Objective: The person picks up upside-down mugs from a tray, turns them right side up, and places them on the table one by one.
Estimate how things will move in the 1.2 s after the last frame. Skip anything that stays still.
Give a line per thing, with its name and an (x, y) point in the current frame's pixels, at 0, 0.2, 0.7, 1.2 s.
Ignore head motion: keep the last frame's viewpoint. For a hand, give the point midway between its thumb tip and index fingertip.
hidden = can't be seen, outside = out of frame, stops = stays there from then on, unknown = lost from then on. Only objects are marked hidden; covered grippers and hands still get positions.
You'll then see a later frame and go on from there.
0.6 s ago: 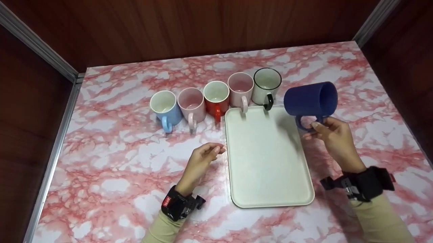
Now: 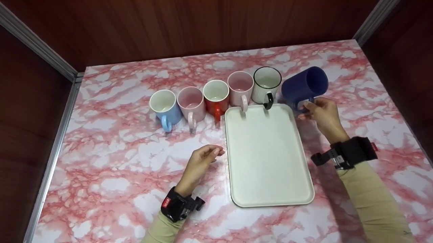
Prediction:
dark blue mug: (304, 86) (301, 86) (295, 86) (292, 86)
right hand: (307, 102) (304, 99) (298, 97) (296, 97)

